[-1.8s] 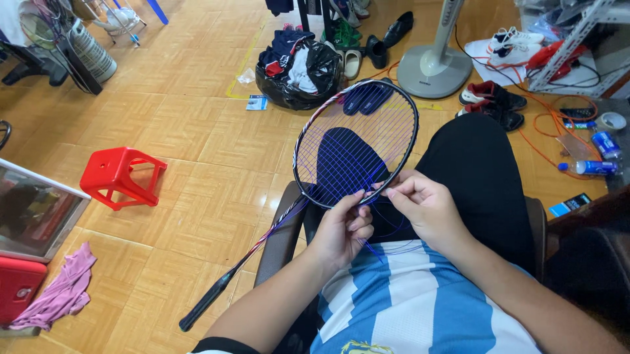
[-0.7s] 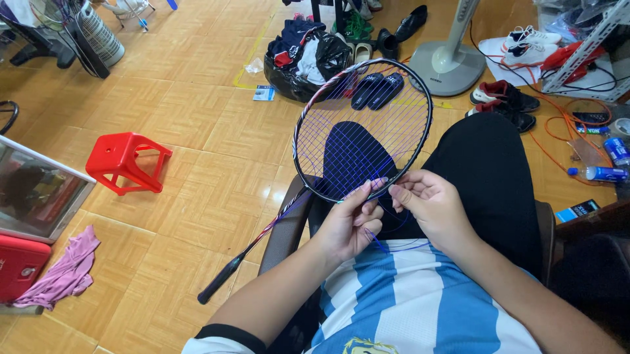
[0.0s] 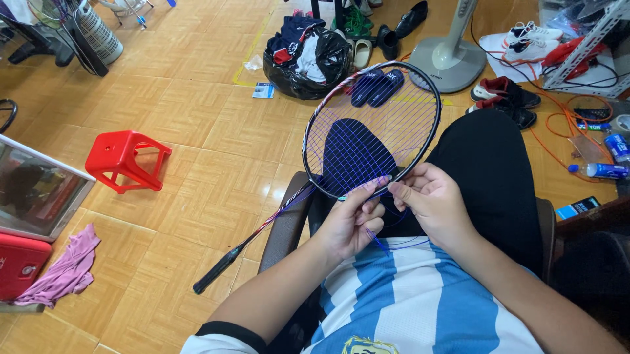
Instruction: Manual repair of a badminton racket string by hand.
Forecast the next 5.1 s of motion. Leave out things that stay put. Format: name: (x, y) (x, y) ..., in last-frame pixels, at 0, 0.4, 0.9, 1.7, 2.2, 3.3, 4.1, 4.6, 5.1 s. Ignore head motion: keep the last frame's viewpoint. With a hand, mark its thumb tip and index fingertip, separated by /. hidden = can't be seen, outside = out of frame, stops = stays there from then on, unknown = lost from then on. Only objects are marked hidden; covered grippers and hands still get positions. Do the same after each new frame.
badminton racket: (364, 141) (362, 139) (359, 132) (355, 128) (359, 131) (367, 139) (366, 136) (370, 142) (373, 139)
blue racket string: (392, 198) (395, 196) (396, 195) (399, 197) (395, 195) (400, 194) (397, 193) (398, 181) (399, 184)
left hand: (369, 185)/(381, 184) (371, 184)/(374, 189) (370, 184)/(379, 187) (367, 183)/(368, 198) (368, 185)/(378, 187) (376, 184)/(389, 186) (374, 183)/(384, 188) (376, 185)/(383, 192) (378, 185)/(385, 194)
right hand: (396, 186)/(398, 177) (404, 189)/(401, 178) (406, 189)/(403, 174) (408, 197)/(403, 181) (403, 188)/(403, 175) (408, 183)/(415, 170) (404, 186)/(406, 170) (411, 179)/(409, 168) (411, 183)/(413, 164)

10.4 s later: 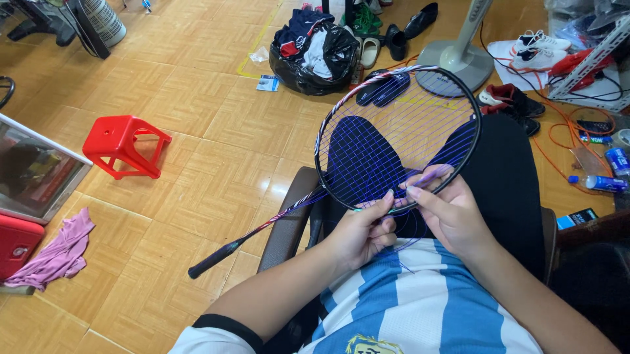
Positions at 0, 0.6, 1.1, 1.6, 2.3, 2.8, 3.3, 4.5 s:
badminton racket: (388, 147) (393, 146) (394, 147) (391, 149) (393, 150) (394, 152) (395, 151) (400, 155)
blue racket string: (407, 187) (412, 182) (416, 180) stops
left hand: (387, 192)/(394, 206) (392, 194)/(399, 207) (395, 195)/(398, 210) (394, 195)/(392, 212) (396, 195)/(390, 215) (396, 195)/(391, 213) (397, 196)/(393, 213) (401, 198)/(390, 225)
right hand: (419, 191)/(425, 176) (421, 184)/(428, 175) (422, 180)/(431, 172) (421, 177)/(432, 169) (425, 178)/(432, 167) (424, 178)/(435, 167) (429, 178)/(431, 172) (437, 179)/(432, 177)

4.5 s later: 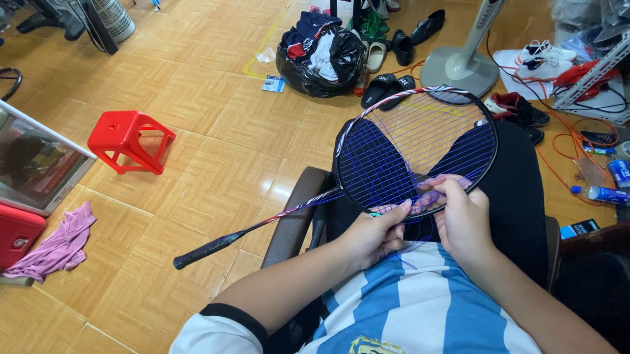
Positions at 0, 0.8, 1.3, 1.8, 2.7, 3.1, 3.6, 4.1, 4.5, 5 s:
blue racket string: (423, 184) (423, 180) (420, 180) (421, 181) (419, 185) (419, 185) (420, 184) (439, 182) stops
left hand: (406, 201)/(394, 227) (402, 198)/(393, 220) (401, 197)/(399, 214) (401, 195)/(393, 220) (395, 190)/(396, 214) (397, 193)/(397, 216) (397, 192)/(397, 217) (399, 192)/(414, 212) (402, 194)/(417, 213) (402, 194)/(408, 218)
right hand: (441, 183)/(436, 181) (434, 181)/(437, 168) (430, 181)/(439, 172) (434, 181)/(427, 180) (431, 184)/(424, 181) (432, 187)/(423, 182) (431, 187)/(425, 185) (470, 165)/(471, 164) (466, 162)/(465, 160) (463, 158)/(462, 155)

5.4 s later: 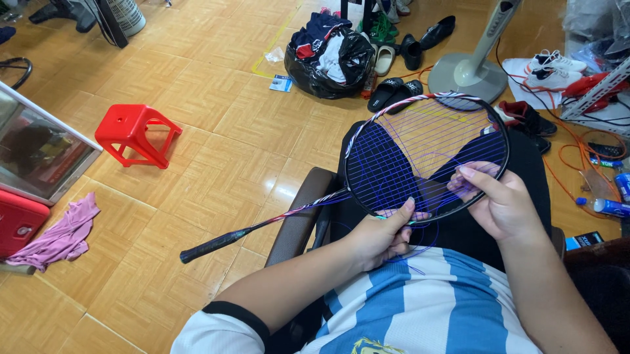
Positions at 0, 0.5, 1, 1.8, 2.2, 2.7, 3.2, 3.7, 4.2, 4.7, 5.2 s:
badminton racket: (416, 162) (416, 166) (415, 167) (416, 170) (419, 172) (418, 175) (421, 173) (421, 174) (423, 177) stops
blue racket string: (446, 188) (448, 188) (446, 189) (448, 190) (455, 191) (453, 192) (457, 194) (461, 191) (463, 192) stops
left hand: (410, 199)/(401, 234) (411, 200)/(423, 223) (414, 204)/(426, 223) (411, 203)/(423, 225) (415, 207)/(421, 229) (417, 211)/(426, 231) (417, 211)/(427, 231) (419, 212)/(425, 233) stops
right hand: (471, 171)/(467, 166) (472, 170)/(466, 167) (464, 166)/(464, 168) (472, 165)/(465, 163) (476, 162)/(476, 162) (473, 161)/(474, 162) (481, 160)/(474, 157) (482, 153)/(483, 156) (482, 153)/(482, 154) (486, 153)/(482, 152) (492, 149)/(484, 148)

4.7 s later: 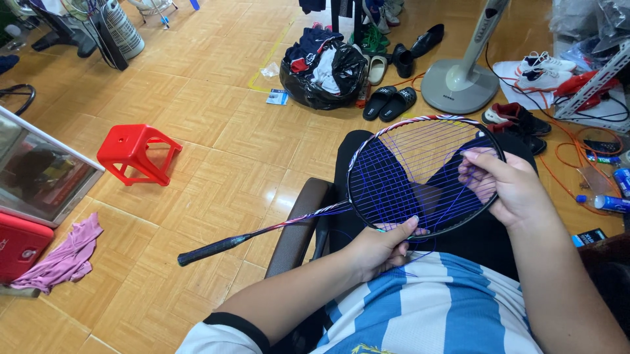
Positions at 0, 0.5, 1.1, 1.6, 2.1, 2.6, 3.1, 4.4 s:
left hand: (415, 217)/(423, 236) (414, 217)/(423, 237) (415, 220)/(423, 238) (413, 220)/(423, 240) (415, 220)/(415, 243) (414, 219)/(398, 247) (414, 220)/(411, 241) (410, 218)/(419, 238)
right hand: (474, 154)/(471, 153) (480, 149)/(472, 149) (472, 150)/(470, 153) (477, 145)/(472, 144) (481, 139)/(477, 139) (476, 139)/(474, 139) (476, 136)/(467, 135) (452, 133)/(442, 135)

